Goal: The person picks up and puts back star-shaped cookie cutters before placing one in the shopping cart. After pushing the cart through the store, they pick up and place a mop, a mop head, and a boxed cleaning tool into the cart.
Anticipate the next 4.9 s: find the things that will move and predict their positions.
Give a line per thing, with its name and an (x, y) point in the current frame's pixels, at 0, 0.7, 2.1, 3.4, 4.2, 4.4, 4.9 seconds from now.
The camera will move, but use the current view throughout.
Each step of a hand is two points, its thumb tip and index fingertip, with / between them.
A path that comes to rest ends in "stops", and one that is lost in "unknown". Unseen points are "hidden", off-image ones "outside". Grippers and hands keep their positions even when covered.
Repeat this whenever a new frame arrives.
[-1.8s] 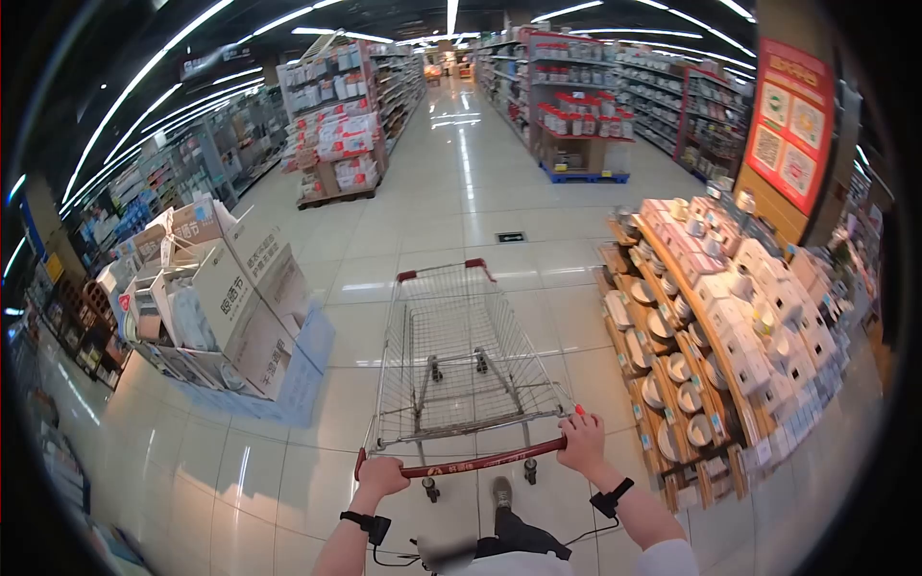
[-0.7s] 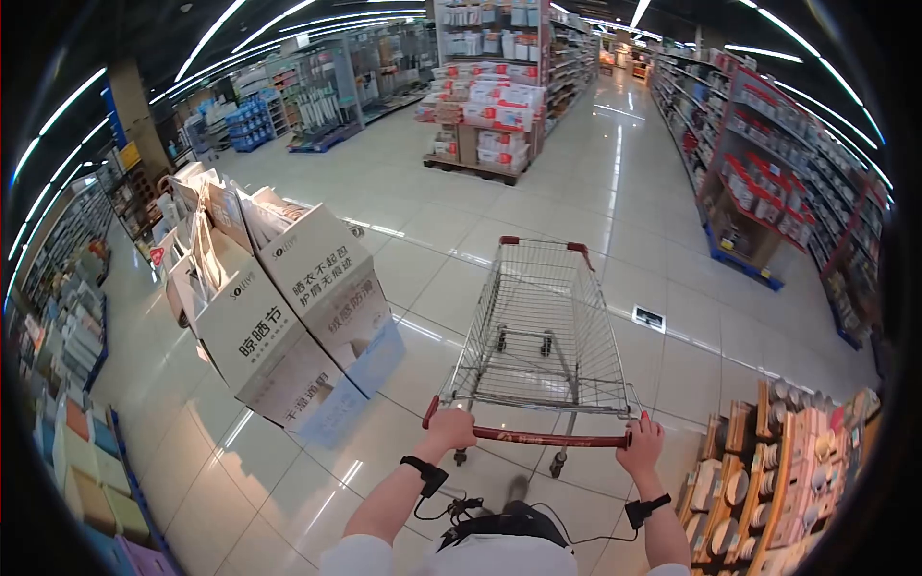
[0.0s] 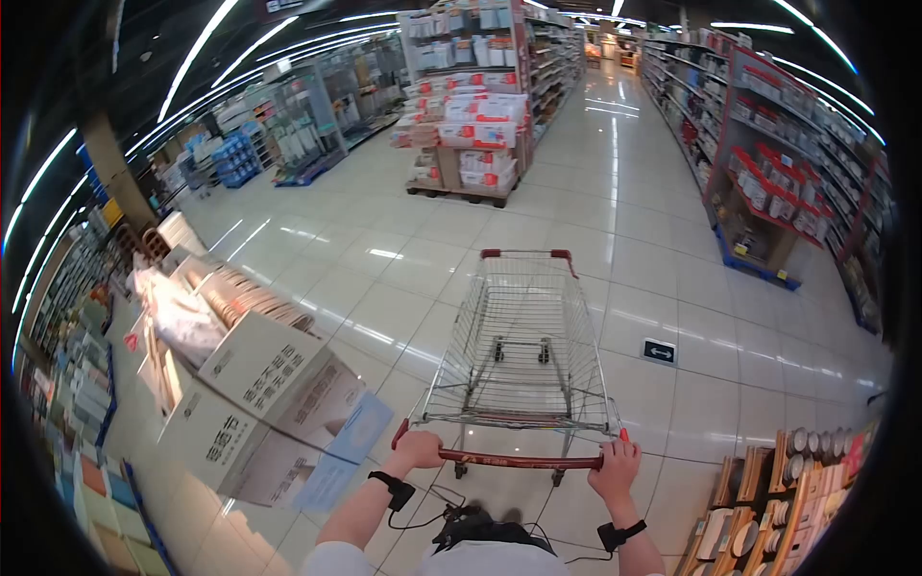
wire shopping cart with red handle: (519, 353) (574, 286) (630, 206) (514, 160) (430, 143) (413, 141) (378, 137)
left hand: (438, 459)/(436, 453) (462, 350)/(460, 346) (565, 254)/(559, 252) (527, 210)/(521, 215) (443, 178)/(438, 182) (422, 175)/(419, 178) (382, 165)/(379, 168)
right hand: (602, 463)/(605, 450) (590, 393)/(602, 374) (664, 275)/(667, 267) (580, 175)/(576, 169) (482, 145)/(477, 141) (462, 141)/(457, 137) (420, 136)/(417, 133)

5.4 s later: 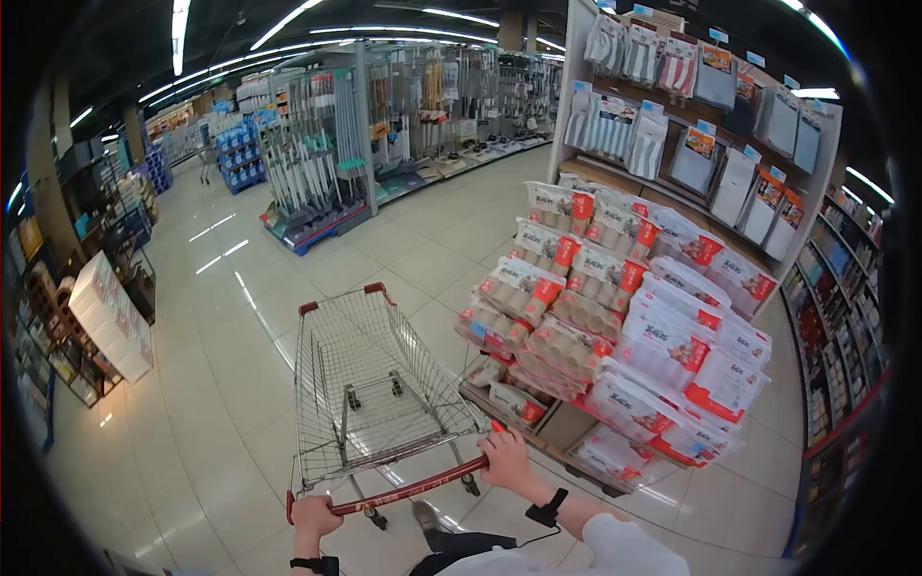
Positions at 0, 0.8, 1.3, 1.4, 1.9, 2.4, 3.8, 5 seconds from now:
wire shopping cart with red handle: (375, 392) (353, 242) (378, 200) (383, 194) (405, 171) (433, 157) (518, 141) (558, 133)
left hand: (339, 514)/(330, 511) (296, 315)/(293, 315) (318, 247)/(316, 247) (324, 238)/(322, 238) (353, 202)/(352, 201) (383, 177)/(384, 177) (487, 152)/(486, 154) (537, 140)/(536, 141)
right hand: (487, 461)/(482, 445) (394, 294)/(394, 279) (394, 238)/(397, 227) (396, 228)/(400, 219) (410, 199)/(415, 191) (430, 178)/(435, 172) (528, 156)/(531, 153) (570, 146)/(571, 143)

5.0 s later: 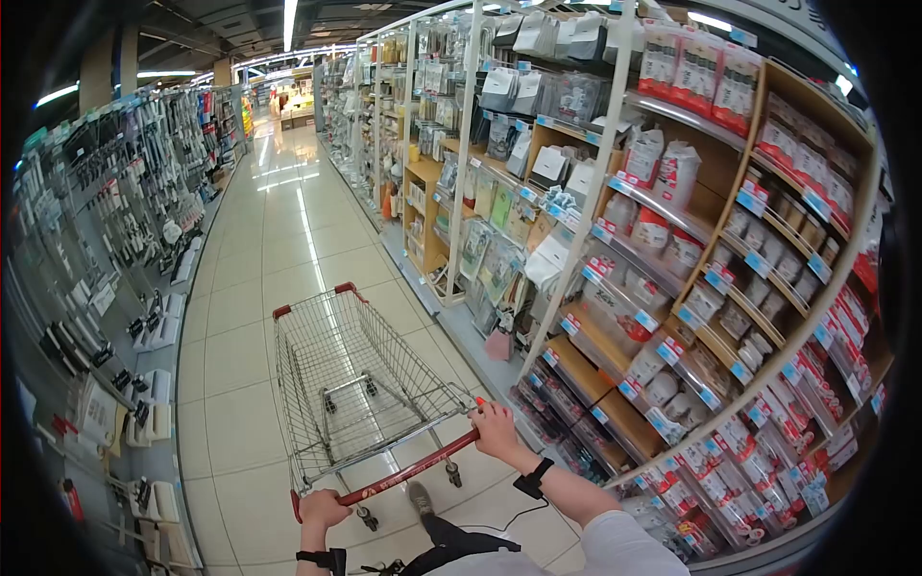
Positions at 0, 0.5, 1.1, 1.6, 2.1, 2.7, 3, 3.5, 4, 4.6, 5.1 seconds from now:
wire shopping cart with red handle: (357, 389) (331, 289) (313, 230) (302, 199) (287, 181) (275, 166) (272, 159) (263, 151) (256, 146) (249, 144) (243, 139)
left hand: (350, 512)/(341, 507) (311, 386)/(303, 384) (290, 297)/(286, 296) (282, 249)/(278, 252) (272, 218)/(271, 221) (262, 195)/(260, 197) (257, 186)/(256, 188) (252, 172)/(251, 174) (247, 162)/(247, 163) (243, 155)/(242, 156) (235, 152)/(234, 153)
right hand: (480, 432)/(473, 418) (416, 321)/(410, 308) (371, 249)/(368, 239) (351, 217)/(349, 210) (331, 193)/(329, 188) (310, 175)/(308, 170) (300, 167)/(299, 163) (290, 156)/(289, 153) (280, 150)/(280, 148) (273, 144)/(272, 142) (261, 141)/(261, 139)

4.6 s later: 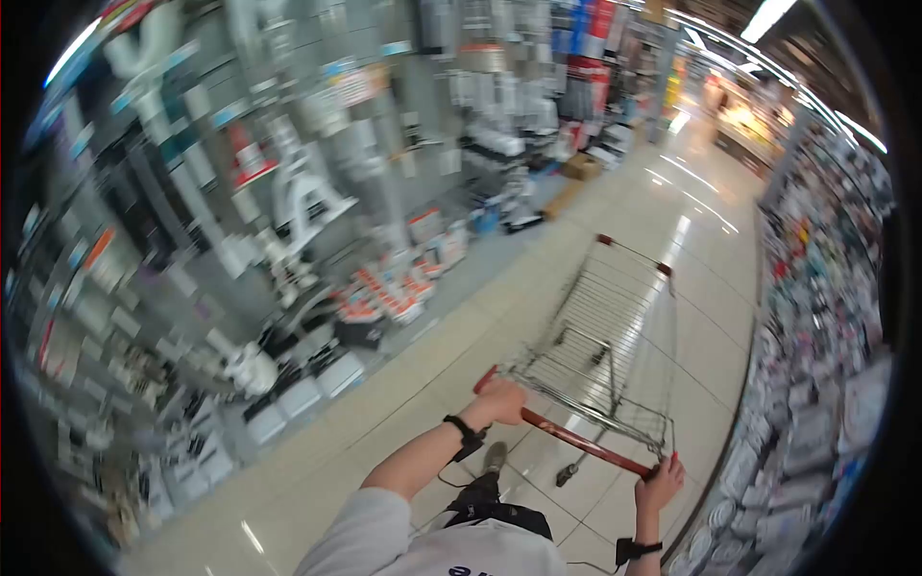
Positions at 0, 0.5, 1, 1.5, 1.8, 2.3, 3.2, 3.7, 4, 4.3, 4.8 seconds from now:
wire shopping cart with red handle: (605, 353) (631, 233) (642, 183) (651, 165) (603, 214) (603, 214) (603, 214) (603, 214) (603, 214) (603, 214) (660, 151)
left hand: (517, 415)/(516, 407) (558, 281)/(556, 276) (570, 205)/(571, 205) (585, 180)/(585, 175) (596, 213)/(591, 202) (688, 250)/(684, 259) (680, 239)/(677, 241) (700, 208)/(695, 210) (700, 197)/(694, 197) (699, 197)/(695, 201) (672, 142)/(669, 138)
right hand: (654, 475)/(663, 462) (669, 334)/(675, 323) (658, 248)/(666, 233) (658, 214)/(666, 199) (694, 229)/(694, 226) (732, 261)/(730, 264) (746, 246)/(745, 250) (731, 209)/(731, 213) (724, 197)/(724, 200) (718, 187)/(718, 190) (696, 158)/(695, 160)

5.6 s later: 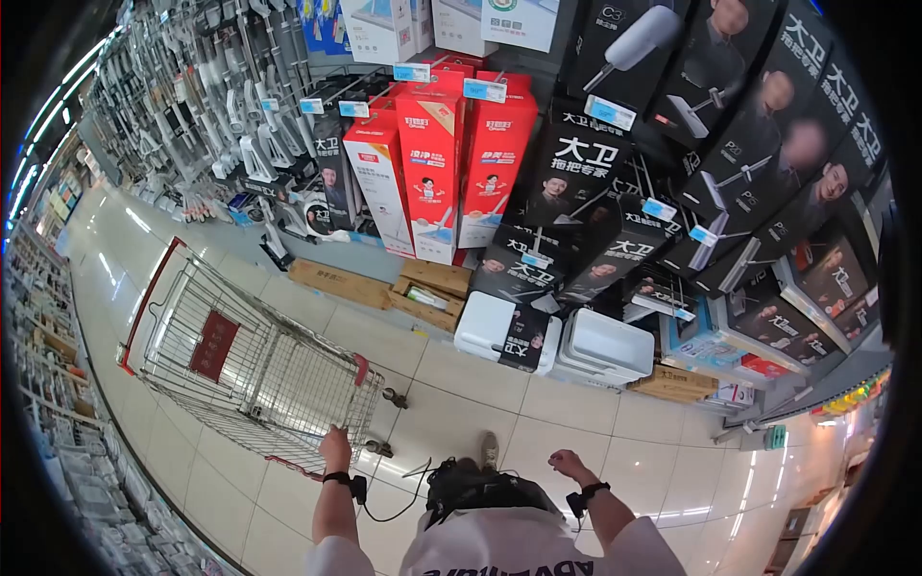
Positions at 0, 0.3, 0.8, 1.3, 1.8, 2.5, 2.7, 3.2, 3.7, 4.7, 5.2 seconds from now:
wire shopping cart with red handle: (256, 367) (242, 354) (225, 341) (215, 340) stops
white mop box with red top: (380, 190) (380, 190) (380, 190) (377, 174) (374, 167) (359, 174) (357, 194) (242, 226) (113, 304) (184, 366) (177, 354)
left hand: (347, 430)/(337, 433) (326, 417)/(310, 416) (303, 411)/(291, 404) (320, 271)/(311, 256) (354, 141)/(352, 145) (339, 142)/(337, 151) (327, 167)/(323, 170) (256, 244)/(251, 234) (112, 393)/(97, 369) (181, 369)/(149, 365) (180, 399)/(162, 408)
right hand: (548, 461)/(550, 459) (530, 418)/(532, 417) (448, 225)/(456, 213) (376, 192)/(392, 167) (370, 170)/(404, 142) (353, 173)/(382, 149) (353, 194)/(380, 167) (241, 188)/(236, 153) (117, 260)/(84, 250) (191, 371)/(163, 371) (166, 336)/(162, 322)

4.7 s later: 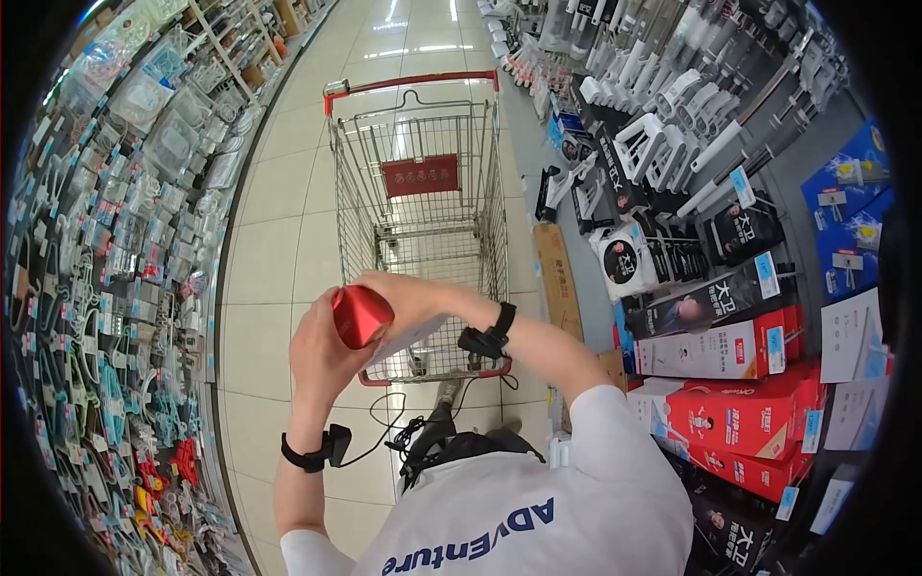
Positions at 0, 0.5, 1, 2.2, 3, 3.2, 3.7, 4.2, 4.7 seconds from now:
white mop box with red top: (382, 328) (384, 273) (380, 248) (428, 297) stops
red mop box with gold corner: (735, 420) (735, 420) (735, 420) (735, 420) (732, 414) (732, 411) (714, 425) (708, 430) (716, 379)
left hand: (375, 339)/(334, 287) (335, 319)/(302, 294) (365, 364)/(340, 350) (585, 426)/(601, 403) (757, 436)/(772, 409) (755, 438)/(767, 413) (739, 450)/(758, 416) (718, 463)/(739, 420) (675, 473)/(702, 405)
right hand: (383, 346)/(347, 292) (392, 242)/(403, 204) (388, 192)/(401, 179) (688, 467)/(700, 464) (743, 442)/(770, 452) (741, 438)/(764, 446) (733, 464)/(756, 455) (708, 475)/(740, 466) (728, 496)/(779, 436)

